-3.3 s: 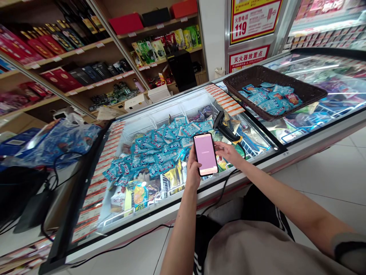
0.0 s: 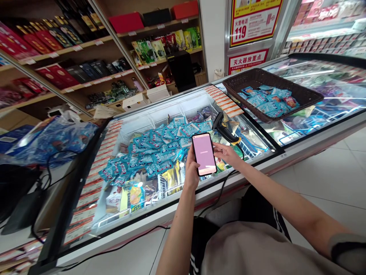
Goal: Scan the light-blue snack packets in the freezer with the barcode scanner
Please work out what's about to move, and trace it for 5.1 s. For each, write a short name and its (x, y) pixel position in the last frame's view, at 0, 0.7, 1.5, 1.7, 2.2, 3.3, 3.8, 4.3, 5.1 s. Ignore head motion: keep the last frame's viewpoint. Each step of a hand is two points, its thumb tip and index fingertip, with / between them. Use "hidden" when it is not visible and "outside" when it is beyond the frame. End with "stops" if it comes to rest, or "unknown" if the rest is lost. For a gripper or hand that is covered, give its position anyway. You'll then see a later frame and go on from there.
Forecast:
black smartphone: (204, 154) (199, 142) (186, 131) (186, 132) (184, 132) (188, 132) stops
left hand: (200, 166)/(194, 143) (191, 144)/(189, 131) (177, 133)/(177, 125) (177, 133)/(176, 126) (174, 133)/(174, 125) (177, 133)/(176, 125) (179, 133)/(177, 125) (176, 132)/(178, 124) (175, 132)/(177, 123)
right hand: (214, 155)/(209, 143) (208, 145)/(205, 131) (194, 140)/(194, 123) (193, 141)/(193, 123) (193, 142)/(191, 122) (197, 155)/(197, 122) (196, 150)/(196, 120) stops

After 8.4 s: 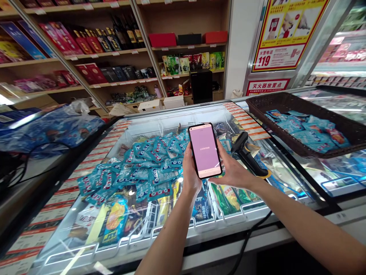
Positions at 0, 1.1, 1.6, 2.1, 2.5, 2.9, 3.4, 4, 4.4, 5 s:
black smartphone: (205, 150) (205, 151) (205, 151) (206, 151) (210, 152) (211, 153) (217, 155) (214, 154) stops
left hand: (190, 147)/(197, 139) (191, 149)/(196, 139) (191, 149)/(198, 141) (192, 148)/(199, 141) (196, 150)/(201, 141) (198, 150)/(201, 141) (206, 154)/(205, 144) (199, 151)/(204, 141) stops
right hand: (211, 182)/(218, 137) (214, 178)/(216, 139) (215, 178)/(216, 138) (213, 177)/(216, 140) (223, 151)/(221, 149) (219, 154)/(221, 149) (216, 156)/(222, 147) (222, 152)/(220, 149) stops

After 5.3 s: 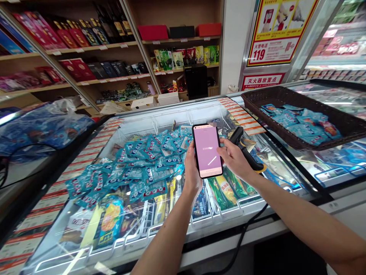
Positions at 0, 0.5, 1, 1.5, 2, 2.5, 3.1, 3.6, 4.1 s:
right hand: (217, 149)/(214, 146) (217, 148)/(214, 145) (217, 149)/(214, 146) (214, 153)/(214, 146) (213, 155)/(214, 145) (214, 154)/(214, 145) (215, 156)/(214, 146) stops

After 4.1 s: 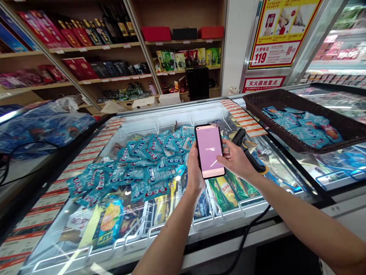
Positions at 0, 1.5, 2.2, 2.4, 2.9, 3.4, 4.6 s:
black smartphone: (210, 151) (210, 152) (211, 152) (211, 152) (211, 152) (212, 152) (218, 147)
left hand: (196, 147)/(203, 139) (196, 148)/(205, 145) (197, 148)/(205, 144) (197, 147)/(205, 144) (197, 147)/(205, 143) (197, 146)/(209, 140) (208, 148)/(214, 141)
right hand: (217, 158)/(215, 145) (217, 158)/(216, 146) (216, 158)/(216, 146) (216, 158)/(216, 146) (215, 158)/(216, 146) (223, 144)/(217, 147) (224, 142)/(220, 139)

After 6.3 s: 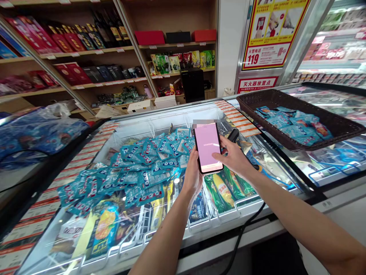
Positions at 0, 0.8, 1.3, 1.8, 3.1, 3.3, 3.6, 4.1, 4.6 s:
right hand: (214, 155)/(210, 140) (208, 169)/(215, 132) (208, 172)/(217, 130) (208, 172)/(217, 130) (214, 151)/(214, 137) (213, 151)/(214, 137) (212, 151)/(216, 137) (213, 149)/(218, 139) (216, 148)/(217, 139)

